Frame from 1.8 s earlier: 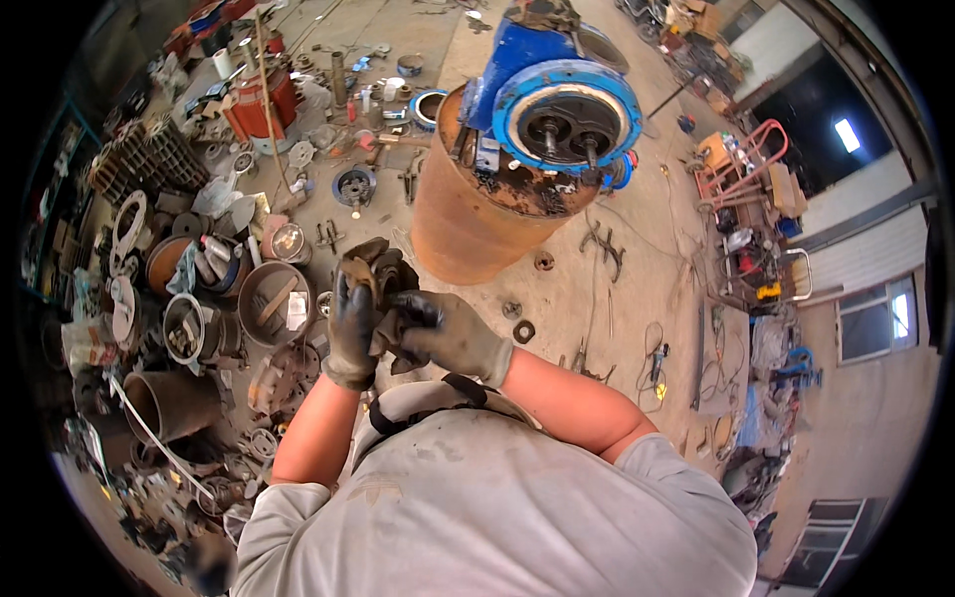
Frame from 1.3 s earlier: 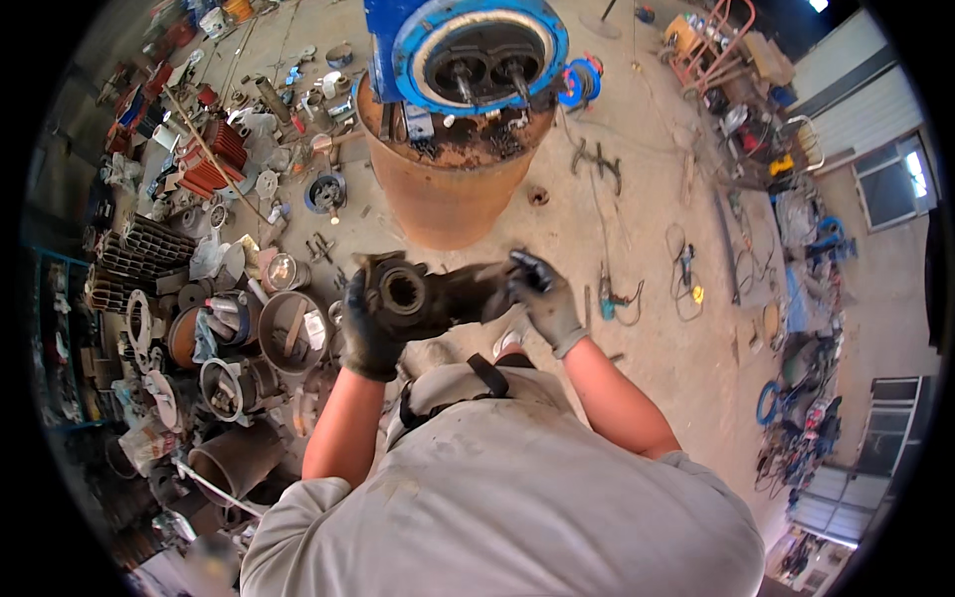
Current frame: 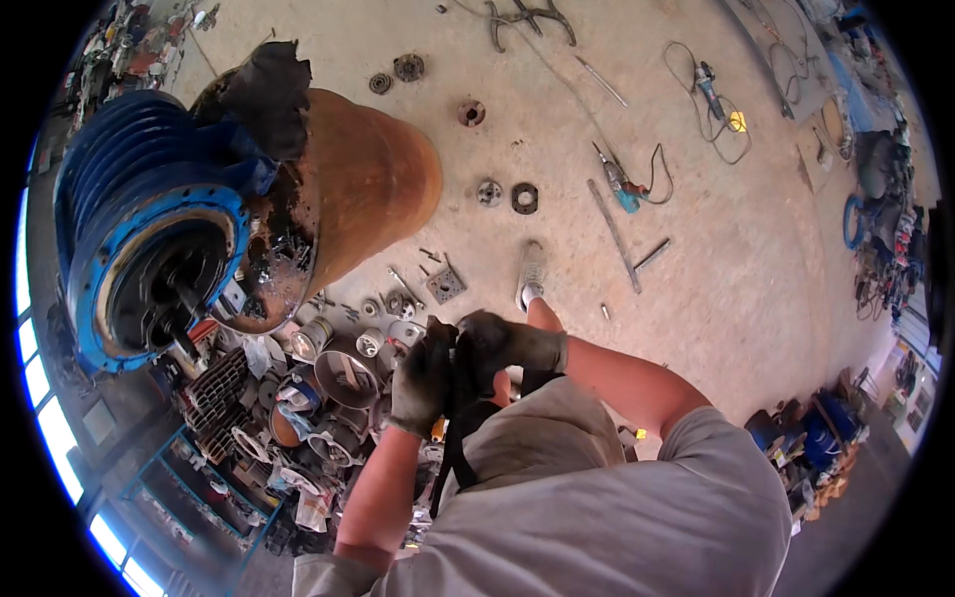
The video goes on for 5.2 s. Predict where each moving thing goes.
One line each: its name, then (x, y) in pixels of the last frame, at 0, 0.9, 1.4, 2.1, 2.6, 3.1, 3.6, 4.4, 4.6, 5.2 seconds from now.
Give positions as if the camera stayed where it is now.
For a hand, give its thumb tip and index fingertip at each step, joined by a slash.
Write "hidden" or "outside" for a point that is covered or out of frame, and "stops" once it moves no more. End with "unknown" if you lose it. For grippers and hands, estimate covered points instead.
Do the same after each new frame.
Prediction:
dirty brown rag: (460, 373) (453, 356) (470, 354) (399, 436) (293, 475) (269, 489) (289, 467) (200, 332) (201, 327) (218, 289)
left hand: (450, 347)/(446, 334) (450, 370)/(439, 366) (442, 365)/(437, 368) (333, 413)/(350, 405) (243, 459)/(241, 427) (265, 522)/(255, 489) (272, 450)/(279, 448) (391, 430)/(393, 427) (407, 442)/(408, 441) (357, 384)/(360, 381)
right hand: (485, 362)/(462, 328) (517, 221)/(539, 208) (538, 271)/(564, 258) (558, 290)/(553, 273) (285, 498)/(263, 474) (245, 490)/(240, 474) (313, 488)/(284, 470) (187, 311)/(183, 310) (189, 315)/(184, 308) (198, 288)/(204, 263)

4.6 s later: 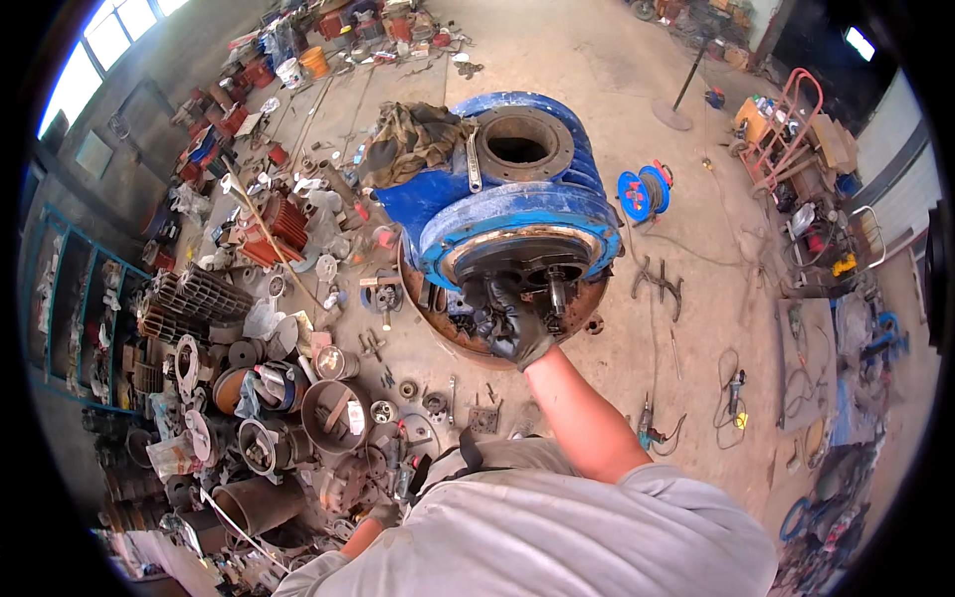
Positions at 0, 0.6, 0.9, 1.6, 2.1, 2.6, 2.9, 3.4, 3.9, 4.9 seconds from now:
dirty brown rag: (486, 298) (505, 292) (509, 284) (505, 307) (498, 290) (494, 295) (490, 296) (568, 291) (559, 295) (557, 275)
left hand: (402, 502)/(398, 502) (397, 431)/(401, 430) (390, 459)/(388, 458) (386, 479)/(382, 476) (381, 477)/(378, 475) (369, 450)/(367, 448) (362, 450)/(361, 449) (390, 496)/(386, 495) (377, 454)/(384, 461) (367, 477)/(373, 481)
right hand: (496, 285)/(482, 273) (506, 278)/(508, 268) (495, 301)/(498, 276) (517, 315)/(520, 295) (483, 293)/(489, 273) (523, 290)/(507, 279) (523, 290)/(508, 277) (582, 291)/(566, 284) (565, 265)/(560, 254) (561, 257)/(555, 253)

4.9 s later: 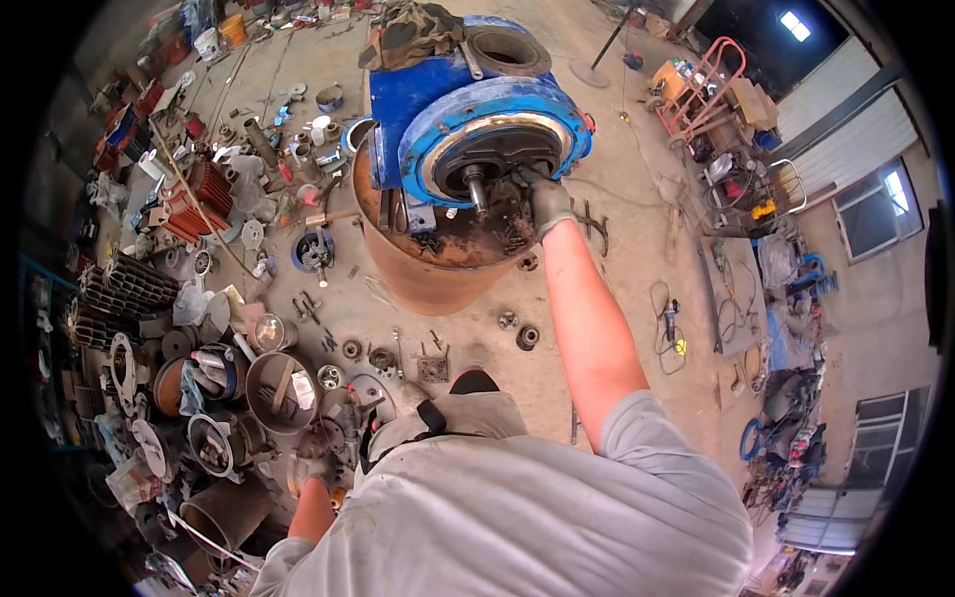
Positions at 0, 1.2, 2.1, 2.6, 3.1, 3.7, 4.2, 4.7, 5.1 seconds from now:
dirty brown rag: (522, 182) (542, 188) (534, 199) (511, 196) (519, 216) (492, 205) (495, 200) (498, 212) (492, 256)
left hand: (335, 447)/(341, 450) (312, 458)/(314, 460) (330, 413)/(337, 416) (314, 412)/(313, 408) (313, 445)/(310, 447) (298, 447)/(301, 448) (300, 440)/(305, 438) (312, 446)/(313, 447) (415, 309)/(413, 294)
right hand: (529, 163)/(518, 164) (541, 192)/(539, 179) (531, 194)/(523, 184) (513, 191)/(499, 187) (508, 225)/(522, 196) (492, 205)/(492, 187) (494, 214)/(519, 191) (500, 214)/(499, 200) (490, 260)/(486, 245)

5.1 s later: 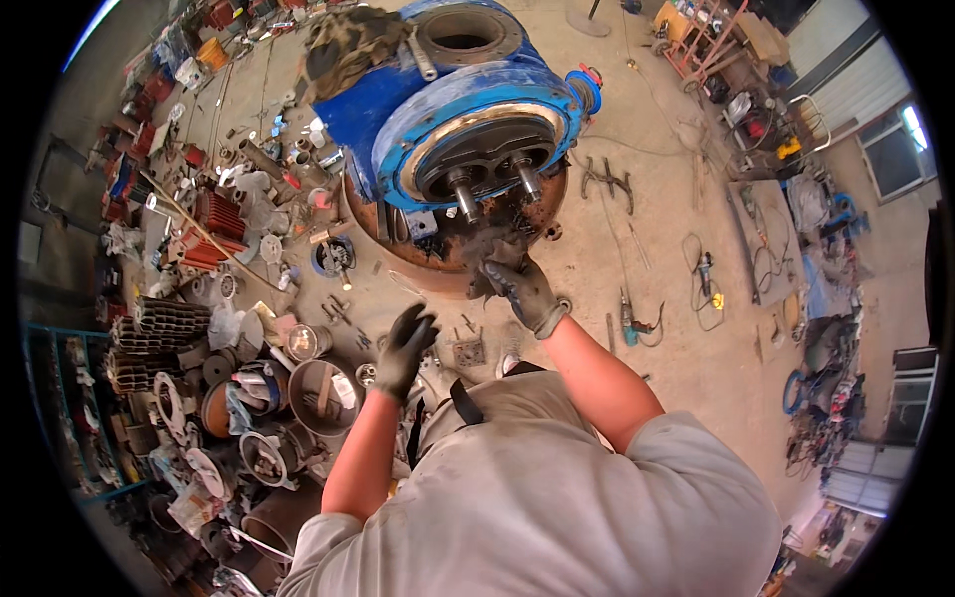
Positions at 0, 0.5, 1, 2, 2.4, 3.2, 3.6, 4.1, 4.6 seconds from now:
dirty brown rag: (494, 260) (506, 274) (481, 282) (551, 168) (527, 186) (487, 191) (490, 196) (480, 201) (443, 217)
left hand: (424, 323)/(422, 305) (464, 252)/(488, 238) (472, 251)/(484, 239) (477, 297)/(483, 294) (416, 372)/(426, 368) (372, 413)/(378, 411) (376, 416)/(384, 415) (384, 374)/(391, 373) (367, 437)/(374, 436)
right hand: (491, 267)/(488, 248) (515, 291)/(509, 258) (485, 308)/(477, 271) (545, 191)/(553, 158) (516, 204)/(529, 174) (489, 208)/(493, 175) (497, 223)/(492, 180) (482, 218)/(485, 188) (458, 224)/(446, 220)

